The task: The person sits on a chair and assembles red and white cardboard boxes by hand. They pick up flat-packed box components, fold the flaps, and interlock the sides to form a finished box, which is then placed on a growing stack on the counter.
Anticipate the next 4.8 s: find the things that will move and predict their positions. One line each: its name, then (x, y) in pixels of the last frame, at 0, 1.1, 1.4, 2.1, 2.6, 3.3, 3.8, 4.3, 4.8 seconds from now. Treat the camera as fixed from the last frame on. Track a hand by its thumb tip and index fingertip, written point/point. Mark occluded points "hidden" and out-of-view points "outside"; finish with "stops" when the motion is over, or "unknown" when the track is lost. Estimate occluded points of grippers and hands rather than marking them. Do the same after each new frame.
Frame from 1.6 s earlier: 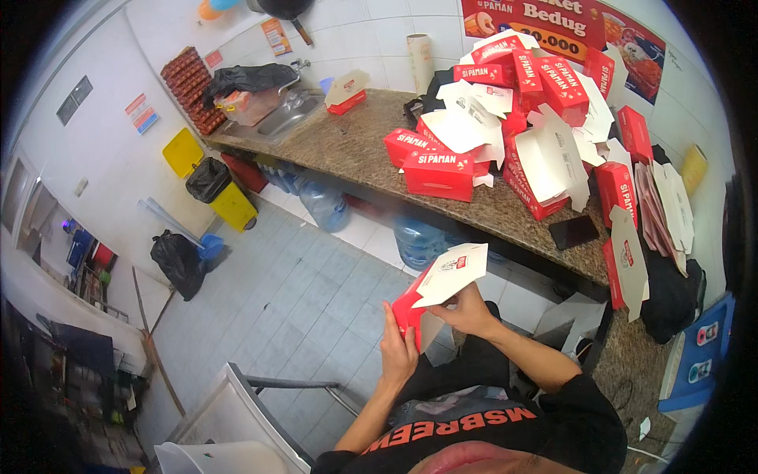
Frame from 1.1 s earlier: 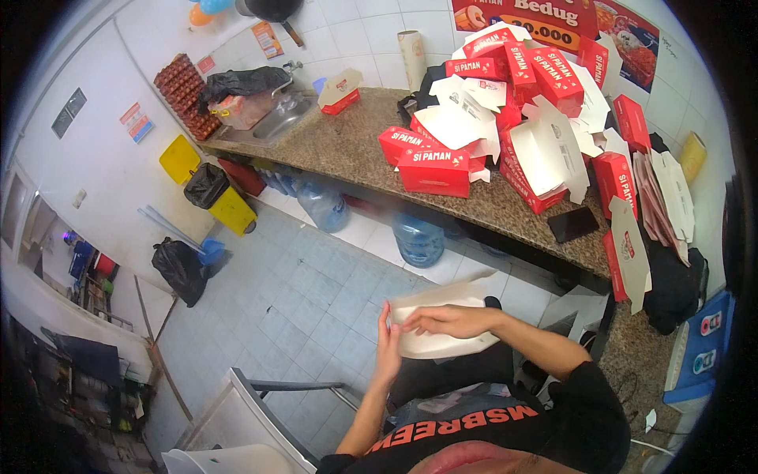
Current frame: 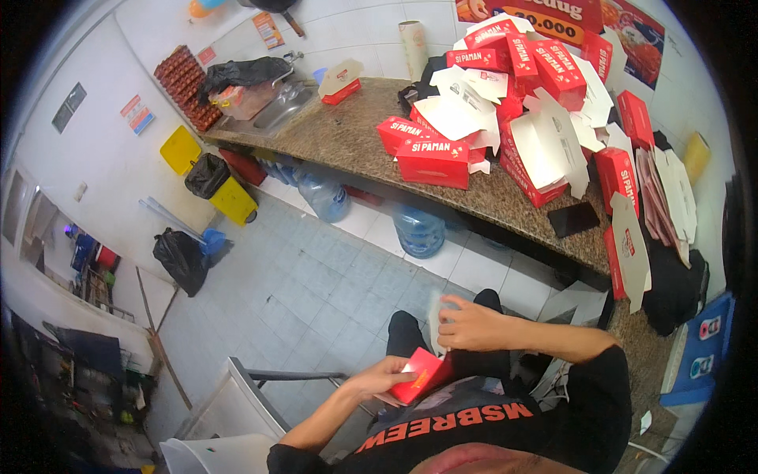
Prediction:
red and white cardboard box: (424, 361) (424, 335) (437, 318) (445, 313) (441, 302) (417, 321) (418, 324) (438, 277) (577, 42)
left hand: (418, 379)/(423, 379) (421, 356)/(422, 353) (433, 362)/(432, 342) (426, 312)/(404, 287) (414, 305)/(389, 277) (381, 310)/(383, 294) (373, 325)/(378, 308) (366, 316)/(381, 301) (422, 362)/(412, 349)
right hand: (450, 345)/(447, 340) (438, 343)/(440, 332) (435, 363)/(441, 357) (438, 305)/(444, 302) (423, 302)/(422, 297) (446, 285)/(435, 274) (457, 294)/(443, 277) (490, 249)/(475, 225) (615, 90)/(621, 93)

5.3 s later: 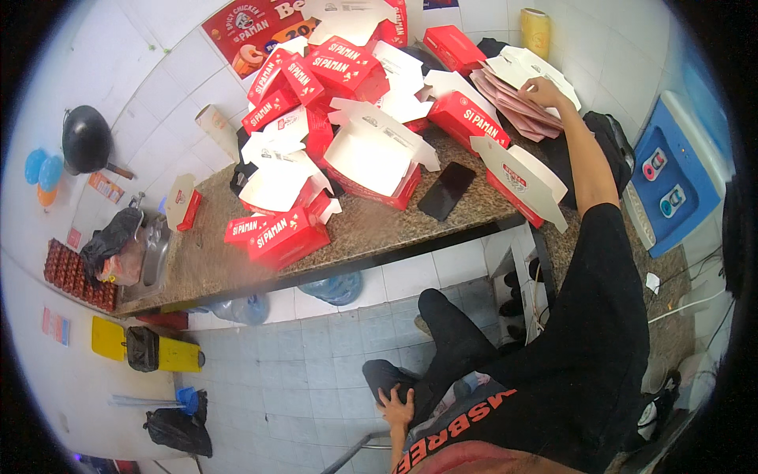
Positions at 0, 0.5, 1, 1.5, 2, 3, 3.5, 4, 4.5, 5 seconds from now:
red and white cardboard box: (529, 73) (534, 77) (529, 78) (528, 78) (527, 82) (530, 81) (473, 3) (391, 389) (445, 395) (448, 395)
right hand: (520, 95)/(524, 91) (530, 80)/(531, 78) (529, 87)/(543, 90) (530, 76)/(533, 79) (526, 84)/(526, 86) (529, 87)/(532, 83) (525, 46)/(509, 34) (432, 370)/(414, 369) (448, 388)/(435, 380) (438, 378)/(451, 373)

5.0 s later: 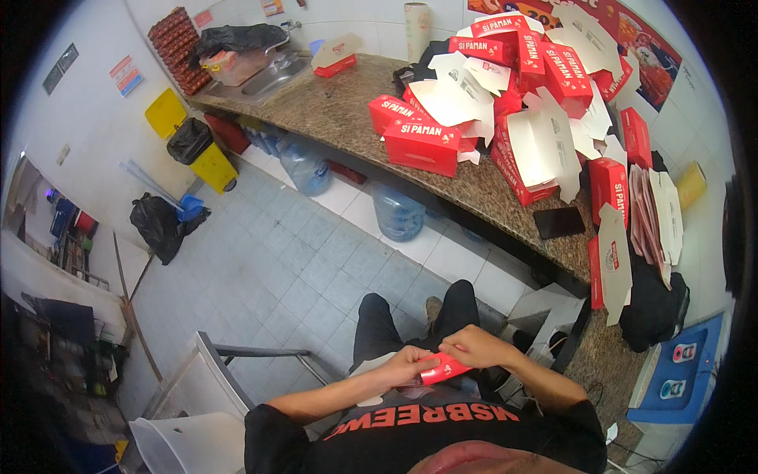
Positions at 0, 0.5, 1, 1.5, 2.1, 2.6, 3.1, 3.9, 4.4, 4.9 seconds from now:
red and white cardboard box: (436, 369) (400, 274) (411, 267) (418, 288) (405, 308) (399, 344) (407, 354) (401, 323) (416, 313) (418, 298)
left hand: (436, 362)/(444, 366) (404, 312)/(389, 291) (382, 307)/(368, 280) (392, 311)/(367, 286) (369, 315)/(386, 326) (397, 366)/(403, 360) (405, 357)/(413, 358) (397, 339)/(396, 341) (418, 323)/(401, 297) (407, 305)/(387, 275)
right hand: (442, 349)/(451, 354) (429, 298)/(427, 304) (408, 291)/(413, 267) (392, 313)/(397, 298) (439, 334)/(433, 330) (411, 356)/(408, 347) (414, 352)/(408, 336) (415, 326)/(421, 316) (421, 304)/(422, 311) (420, 294)/(426, 292)

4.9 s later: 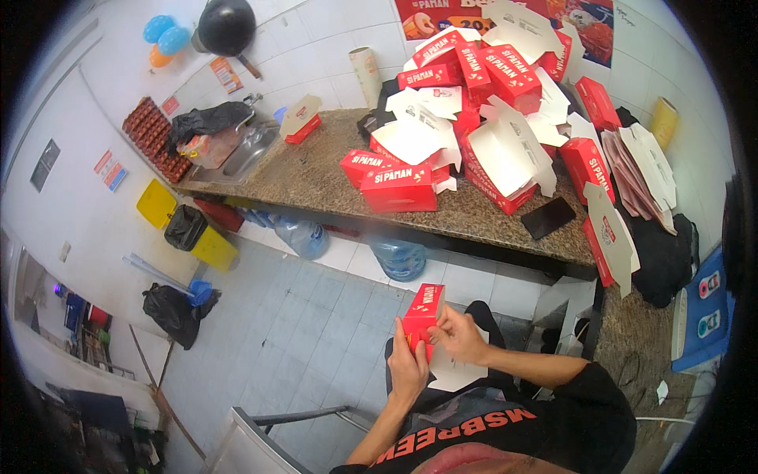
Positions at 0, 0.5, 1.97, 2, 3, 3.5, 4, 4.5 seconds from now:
red and white cardboard box: (434, 332) (396, 107) (485, 27) stops
left hand: (422, 342)/(396, 320) (410, 349)/(399, 335) (412, 375)/(405, 366) stops
right hand: (431, 329)/(437, 326) (454, 160)/(449, 132) (640, 162)/(640, 166) (639, 161)/(639, 166) (636, 156)/(635, 163) (639, 154)/(638, 161) (629, 157)/(625, 154) (618, 137)/(612, 123)

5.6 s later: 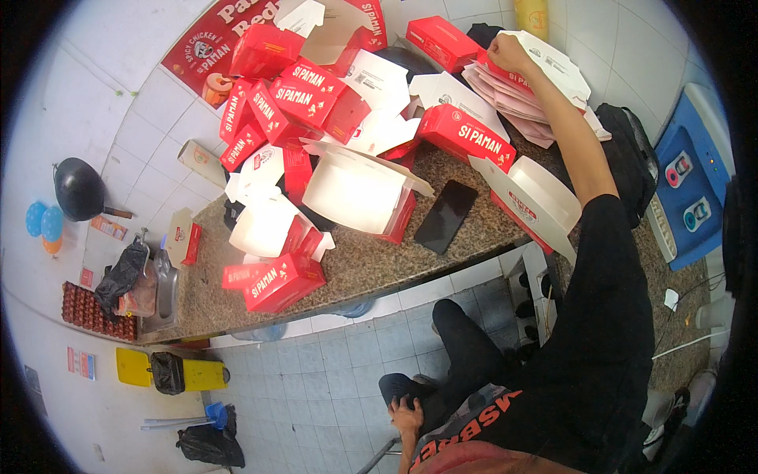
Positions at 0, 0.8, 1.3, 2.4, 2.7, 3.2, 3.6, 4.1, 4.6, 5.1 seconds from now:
red and white cardboard box: (533, 66) (533, 69) (530, 59) (428, 423) (455, 415) (446, 424) (354, 394) (365, 387) (389, 391) (391, 398)
left hand: (417, 400)/(408, 395) (417, 399)/(408, 394) (419, 399)/(410, 395) (427, 431)/(436, 426) (449, 414)/(462, 414) (442, 422)/(444, 421) (372, 428)/(363, 419) (374, 424)/(350, 422) (382, 415)/(360, 408) (376, 420)/(402, 407)
right hand: (490, 51)/(494, 52) (499, 57)/(501, 62) (518, 60)/(522, 57) (429, 414)/(420, 407) (454, 396)/(454, 392) (438, 412)/(448, 405) (381, 424)/(384, 420) (376, 401)/(368, 389) (377, 405)/(375, 398) (443, 412)/(426, 420)

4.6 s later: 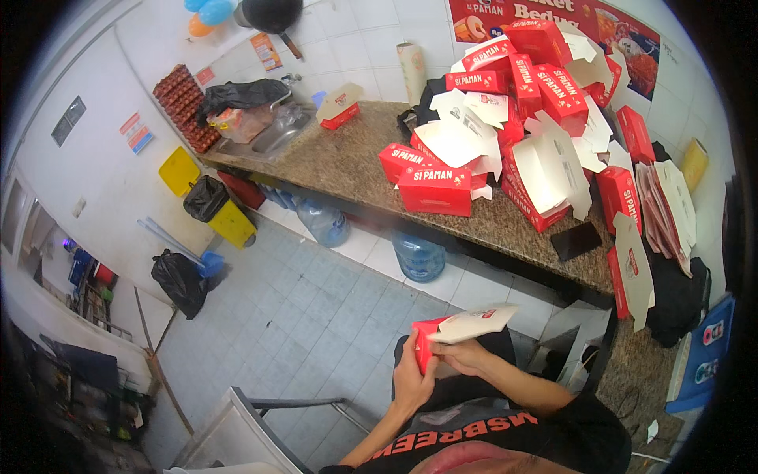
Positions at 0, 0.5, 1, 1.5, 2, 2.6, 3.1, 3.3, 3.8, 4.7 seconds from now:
red and white cardboard box: (452, 334) (437, 346) (450, 366) (435, 379) (437, 393) (424, 352) (455, 347) (451, 344) (455, 254) (624, 118)
left hand: (428, 351)/(415, 332) (398, 359)/(423, 366) (420, 414)/(429, 406) (432, 396)/(439, 398) (443, 398)/(449, 406) (433, 386)/(429, 380) (430, 353)/(414, 334) (431, 349)/(414, 329) (433, 347)/(411, 323) (419, 378)/(412, 368)
right hand: (432, 340)/(431, 334) (481, 382)/(462, 380) (468, 388)/(465, 384) (469, 364)/(467, 358) (443, 388)/(441, 381) (443, 382)/(443, 354) (442, 341)/(444, 347) (450, 330)/(455, 329) (479, 297)/(471, 271) (639, 136)/(642, 131)

